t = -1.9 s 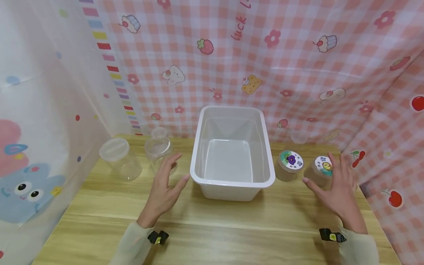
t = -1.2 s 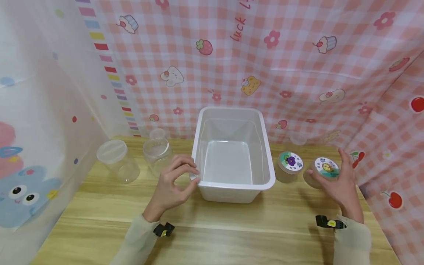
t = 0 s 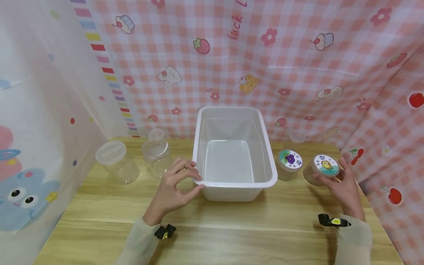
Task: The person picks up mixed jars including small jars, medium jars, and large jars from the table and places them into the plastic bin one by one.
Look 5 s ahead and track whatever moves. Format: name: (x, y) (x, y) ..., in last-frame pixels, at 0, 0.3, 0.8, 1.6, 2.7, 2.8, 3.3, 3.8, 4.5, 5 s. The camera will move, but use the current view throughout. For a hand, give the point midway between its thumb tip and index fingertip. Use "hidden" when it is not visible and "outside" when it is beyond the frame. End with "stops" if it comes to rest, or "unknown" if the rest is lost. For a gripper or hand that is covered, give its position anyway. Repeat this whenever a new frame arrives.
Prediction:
clear jar with sunflower label lid: (321, 169) (321, 169) (319, 167) (323, 160) (322, 151) (320, 151) (314, 149) (305, 149) (296, 151) (283, 154)
right hand: (319, 164) (318, 166) (317, 165) (320, 158) (318, 152) (316, 151) (310, 150) (304, 150) (296, 152) (281, 157)

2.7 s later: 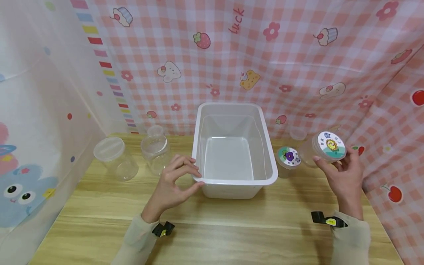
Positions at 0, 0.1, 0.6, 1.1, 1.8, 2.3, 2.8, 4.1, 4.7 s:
clear jar with sunflower label lid: (323, 149) (322, 149) (316, 147) (306, 147) (297, 149) (283, 152) (269, 154) (231, 158) (231, 158)
right hand: (319, 150) (317, 149) (311, 148) (305, 148) (297, 150) (282, 155) (272, 157) (281, 152) (294, 149)

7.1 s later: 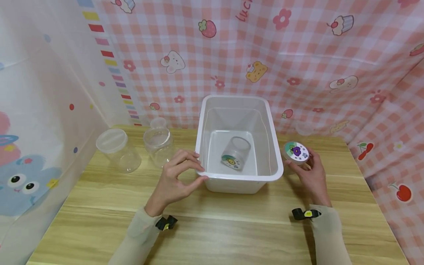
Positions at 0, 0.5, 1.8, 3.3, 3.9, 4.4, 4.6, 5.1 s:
clear jar with purple flower label lid: (295, 156) (293, 156) (290, 157) (294, 152) (302, 147) (302, 140) (299, 135) (280, 120)
right hand: (292, 153) (292, 152) (288, 154) (291, 149) (298, 146) (300, 141) (299, 137) (279, 122)

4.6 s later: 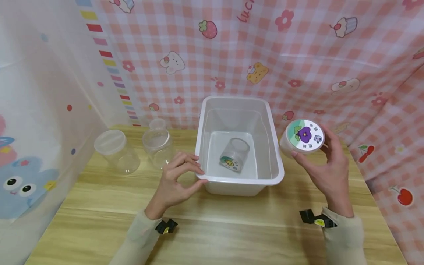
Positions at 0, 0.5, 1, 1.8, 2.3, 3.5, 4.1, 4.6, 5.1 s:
clear jar with purple flower label lid: (301, 138) (282, 124) (261, 115) (240, 126) (242, 165) stops
right hand: (300, 139) (281, 124) (258, 114) (243, 115) (255, 108) (309, 112) (308, 126) (301, 130) (301, 130)

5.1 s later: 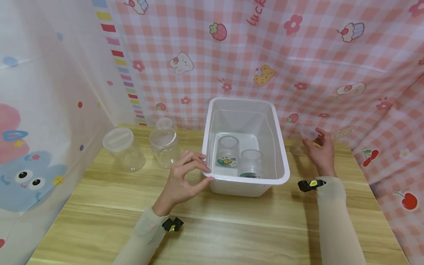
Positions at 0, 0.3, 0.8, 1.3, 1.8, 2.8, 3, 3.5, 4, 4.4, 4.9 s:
small slim clear jar: (303, 142) (302, 143) (303, 143) (302, 145) (301, 146) (306, 142) (310, 135) (308, 118) (281, 112) (251, 117) (231, 138)
right hand: (306, 132) (305, 132) (304, 134) (303, 136) (302, 138) (309, 133) (312, 127) (312, 111) (280, 102) (264, 107) (266, 115)

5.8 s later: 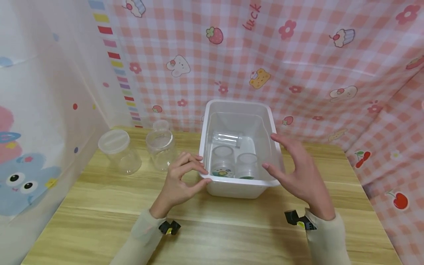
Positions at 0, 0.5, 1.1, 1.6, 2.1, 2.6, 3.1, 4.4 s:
left hand: (208, 176) (208, 175) (207, 176) (207, 175) (192, 156) (161, 139) (135, 135) (124, 145)
right hand: (265, 151) (268, 171) (269, 182) stops

